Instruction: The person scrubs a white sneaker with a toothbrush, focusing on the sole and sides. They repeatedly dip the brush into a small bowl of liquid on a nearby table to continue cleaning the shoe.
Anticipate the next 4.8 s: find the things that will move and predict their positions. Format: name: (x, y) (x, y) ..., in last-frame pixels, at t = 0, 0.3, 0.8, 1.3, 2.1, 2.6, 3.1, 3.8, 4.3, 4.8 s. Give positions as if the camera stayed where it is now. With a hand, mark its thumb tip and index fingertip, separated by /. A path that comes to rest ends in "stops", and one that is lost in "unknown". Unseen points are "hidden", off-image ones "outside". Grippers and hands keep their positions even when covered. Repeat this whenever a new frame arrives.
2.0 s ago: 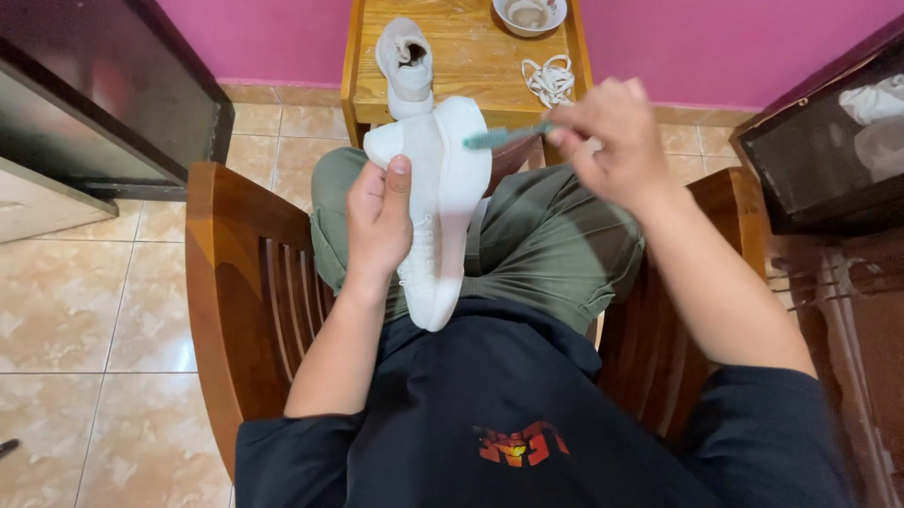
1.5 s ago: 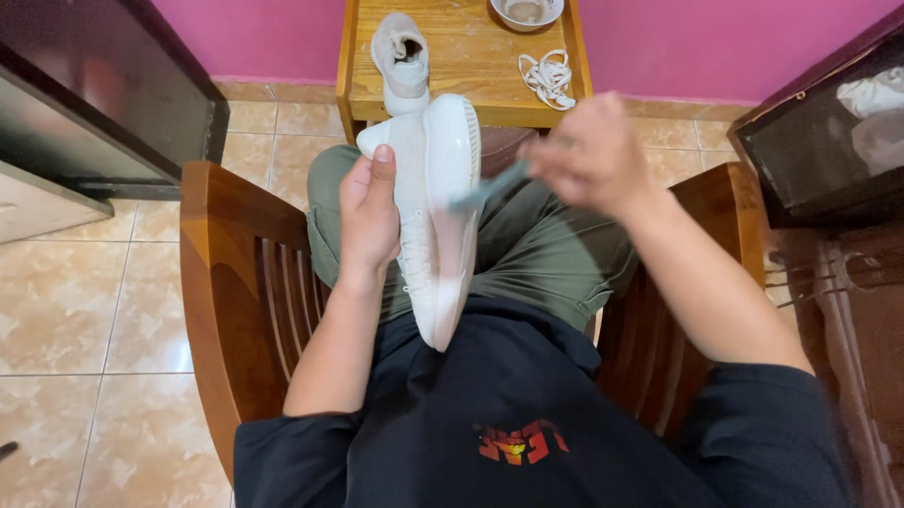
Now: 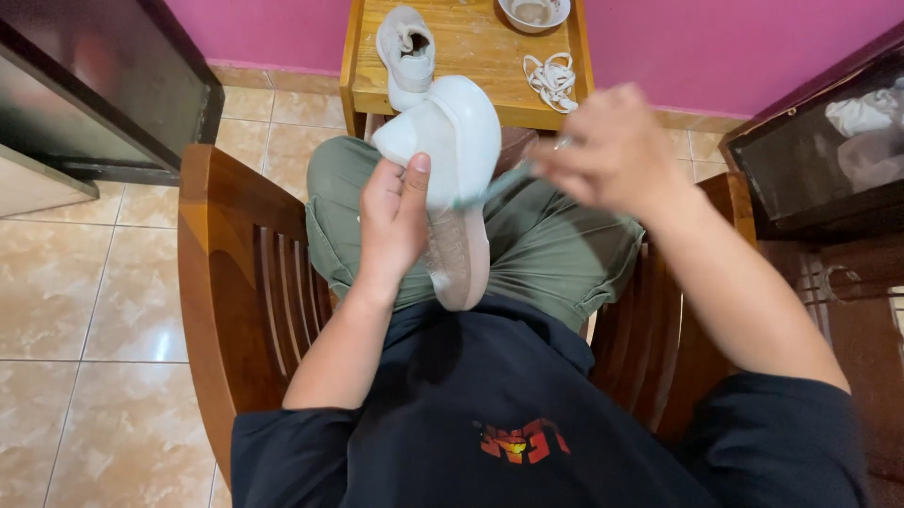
white sneaker: (449, 183) (445, 183) (452, 186) (437, 189) (436, 195) (443, 207) (446, 210) (434, 140) (442, 97) (452, 95)
teal toothbrush: (516, 175) (528, 109) (530, 113) (513, 171) (501, 195) (505, 187) (515, 203) (498, 116) (510, 98) (534, 47)
left hand: (421, 157)/(431, 147) (424, 164)/(430, 152) (432, 172)/(434, 153) (388, 140)/(407, 136) (366, 129)/(395, 137) (370, 128)/(399, 140) (356, 134)/(396, 140) (380, 59)/(404, 64) (410, 16)/(426, 45) (438, 25)/(431, 66)
right hand: (541, 151)/(540, 142) (552, 104)/(560, 98) (551, 112)/(563, 108) (532, 157)/(531, 151) (518, 174)/(517, 167) (521, 181)/(517, 165) (535, 185)/(529, 170) (509, 119)/(503, 104) (534, 78)/(530, 73) (548, 53)/(566, 55)

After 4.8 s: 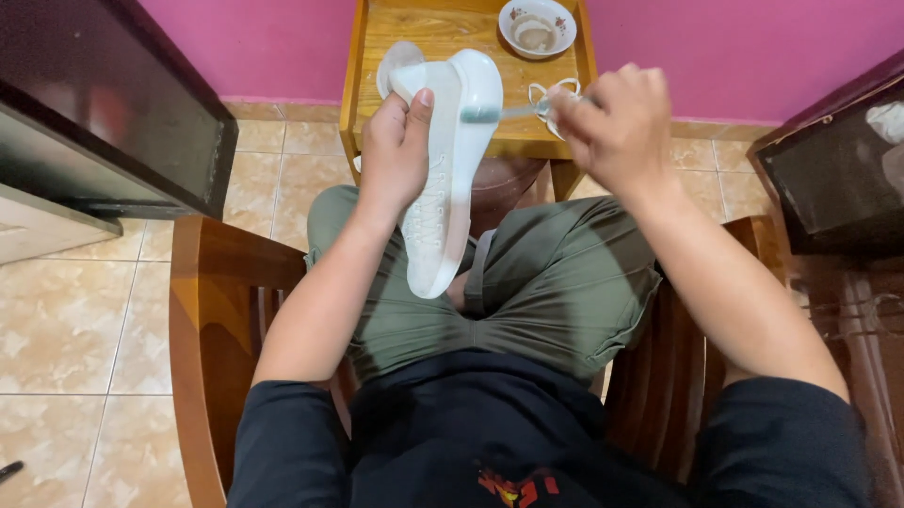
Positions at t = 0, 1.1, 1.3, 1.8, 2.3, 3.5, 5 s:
white sneaker: (444, 162) (445, 158) (447, 156) (444, 153) (401, 122) (366, 188) (429, 178)
teal toothbrush: (528, 109) (507, 191) (523, 163) (530, 148) (555, 169) (451, 166) (522, 175)
left hand: (424, 95)/(420, 132) (415, 86)/(419, 125) (410, 85)/(422, 115) (400, 94)/(418, 84) (355, 142)/(339, 141) (376, 189)/(381, 204) (415, 208)/(438, 223)
right hand: (544, 114)/(563, 115) (525, 171)/(532, 175) (537, 159)/(535, 142) (541, 156)/(541, 145) (544, 192)/(526, 186) (472, 170)/(475, 164) (464, 196)/(488, 157)

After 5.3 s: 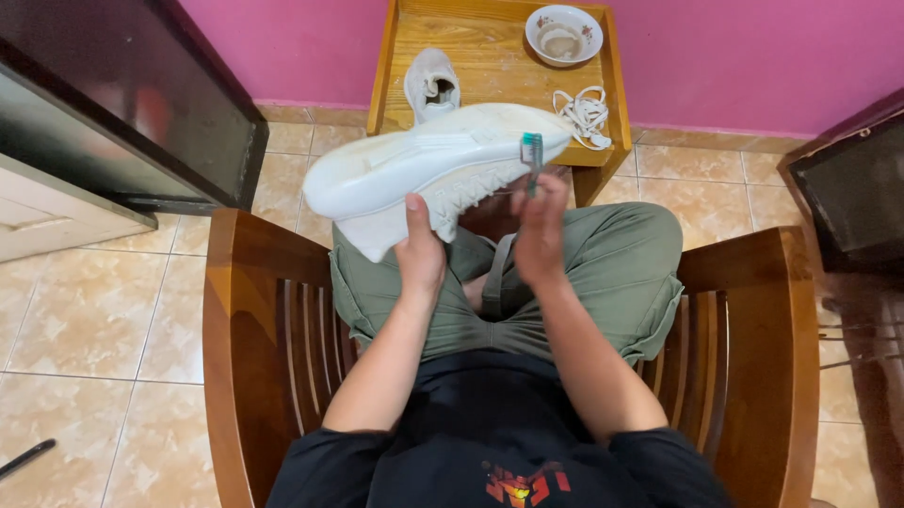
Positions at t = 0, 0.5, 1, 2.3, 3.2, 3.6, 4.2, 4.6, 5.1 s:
white sneaker: (424, 172) (418, 179) (406, 178) (418, 196) (406, 200) (403, 203) (391, 207) (404, 206) (408, 205)
teal toothbrush: (534, 172) (476, 179) (520, 168) (480, 190) (493, 176) (473, 191) (533, 166) (537, 162) (475, 193)
left hand: (417, 199)/(413, 192) (450, 180)/(426, 174) (444, 206)/(408, 173) (457, 194)/(447, 238) (440, 184)/(433, 232) (437, 186)/(433, 220) (437, 207)/(425, 195) (454, 221)/(428, 196) (456, 224)/(438, 204)
right hand: (526, 195)/(525, 181) (497, 191)/(504, 178) (520, 192)/(523, 180) (504, 188)/(505, 182) (515, 181)/(515, 171) (497, 191)/(499, 181) (536, 182)/(538, 171) (536, 181)/(539, 169) (500, 199)/(504, 194)

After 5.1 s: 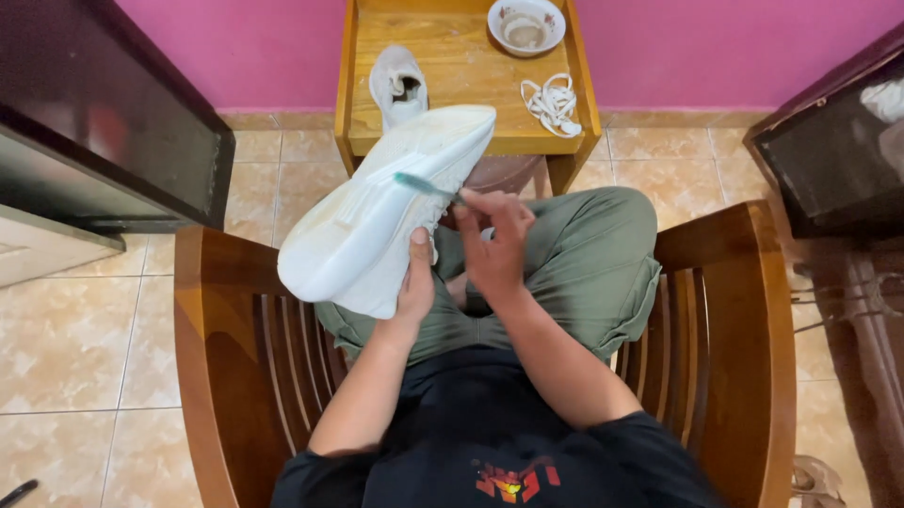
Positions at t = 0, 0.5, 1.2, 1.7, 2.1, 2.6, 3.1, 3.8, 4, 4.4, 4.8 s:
white sneaker: (379, 212) (377, 219) (377, 222) (366, 222) (365, 224) (355, 220) (363, 224) (356, 224) (376, 225) (376, 223) (363, 221)
teal toothbrush: (445, 195) (481, 170) (474, 179) (539, 155) (530, 158) (538, 147) (522, 156) (538, 165) (514, 178) (509, 179) (498, 179)
left hand: (428, 227)/(410, 208) (411, 208)/(411, 228) (404, 223)/(410, 260) (383, 220)/(375, 230) (378, 223)/(368, 224) (354, 225)/(337, 212) (385, 240)/(367, 221) (381, 254)/(354, 225) (395, 256)/(367, 228) (392, 250)/(364, 224) (376, 248)/(348, 225)
right hand: (471, 199)/(474, 193) (484, 184)/(489, 186) (485, 190)/(490, 179) (542, 159)/(544, 156) (533, 158)/(540, 155) (542, 153)/(548, 152) (529, 165)/(528, 170) (538, 166)/(546, 160) (517, 173)/(527, 164) (516, 175)/(525, 167) (508, 177)/(518, 172)

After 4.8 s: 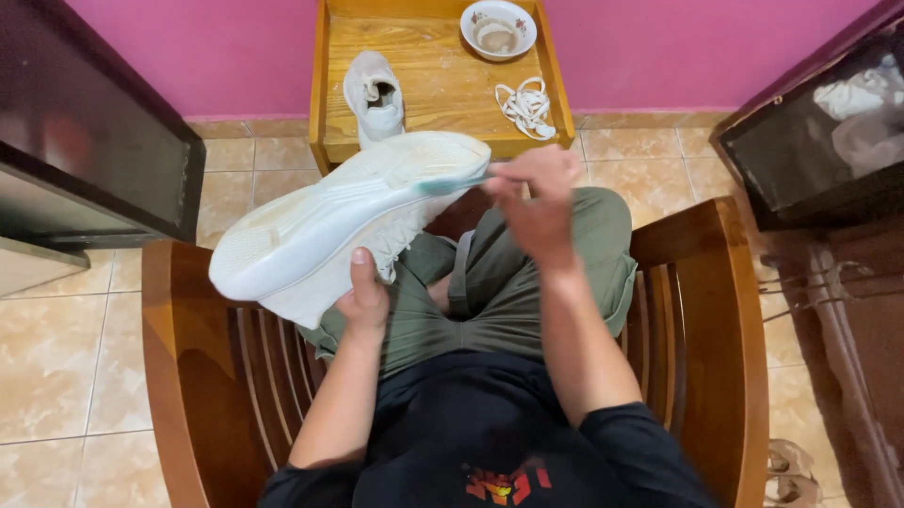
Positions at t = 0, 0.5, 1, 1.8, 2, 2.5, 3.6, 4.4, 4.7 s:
white sneaker: (342, 226) (331, 218) (328, 217) (333, 222) (334, 223) (320, 226) (355, 219) (357, 213) (369, 217)
teal toothbrush: (477, 179) (439, 179) (455, 172) (519, 157) (485, 157) (482, 166) (439, 186) (459, 187) (440, 203)
left hand: (357, 252)/(327, 230) (316, 240)/(291, 221) (305, 232)/(295, 212) (310, 231)/(302, 212) (309, 235)/(302, 214) (302, 238)/(285, 222) (397, 209)/(386, 211) (416, 226)/(368, 197) (423, 218)/(387, 190)
right hand: (487, 177)/(497, 171) (461, 175)/(470, 176) (464, 174)/(475, 171) (519, 157)/(532, 154) (494, 155)/(508, 151) (488, 171)/(498, 166) (454, 181)/(473, 182) (466, 185)/(482, 188) (449, 201)/(466, 201)

